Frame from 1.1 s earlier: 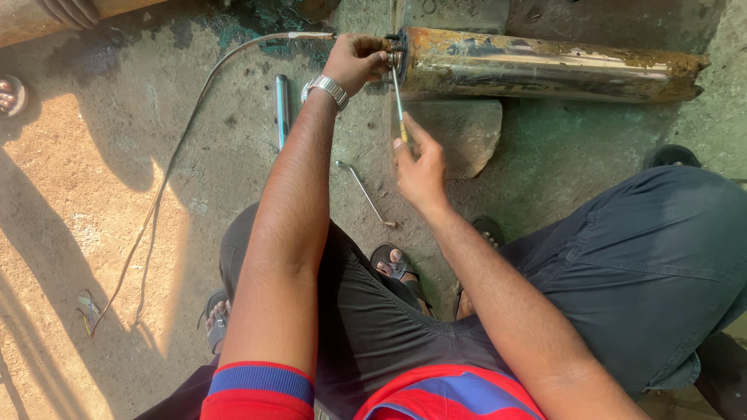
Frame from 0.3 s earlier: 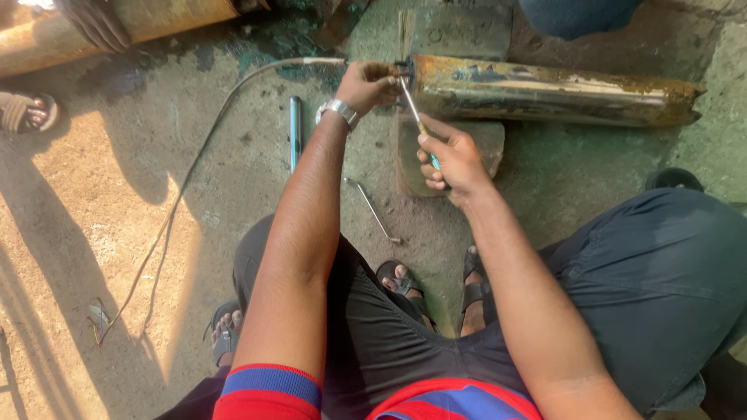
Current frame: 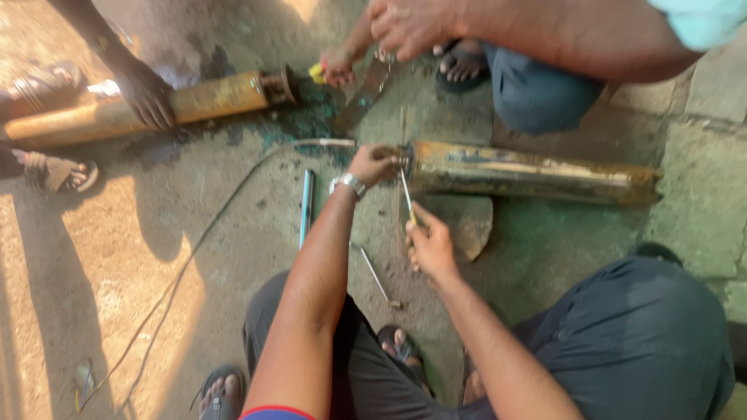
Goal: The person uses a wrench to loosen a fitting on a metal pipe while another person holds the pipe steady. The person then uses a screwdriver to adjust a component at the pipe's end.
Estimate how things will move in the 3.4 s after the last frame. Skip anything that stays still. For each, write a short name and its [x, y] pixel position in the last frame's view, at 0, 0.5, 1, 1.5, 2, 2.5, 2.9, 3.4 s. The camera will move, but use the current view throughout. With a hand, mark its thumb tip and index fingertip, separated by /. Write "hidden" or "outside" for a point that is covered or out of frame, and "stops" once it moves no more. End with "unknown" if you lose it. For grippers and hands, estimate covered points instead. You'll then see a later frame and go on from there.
screwdriver with yellow-green handle: [411, 213] [420, 207] [417, 197] [407, 209] [408, 210] [412, 205] [420, 196] [432, 210]
left hand: [398, 157]/[403, 151] [398, 154]/[402, 150] [398, 153]/[403, 149] [399, 152]/[404, 148] [399, 153]/[403, 148] [400, 151]/[404, 147] [400, 153]/[404, 149] [419, 146]/[422, 151]
right hand: [410, 222]/[414, 200] [417, 222]/[419, 198] [413, 206]/[414, 185] [402, 219]/[409, 197] [400, 220]/[409, 196] [410, 220]/[415, 194] [419, 206]/[417, 185] [428, 222]/[433, 198]

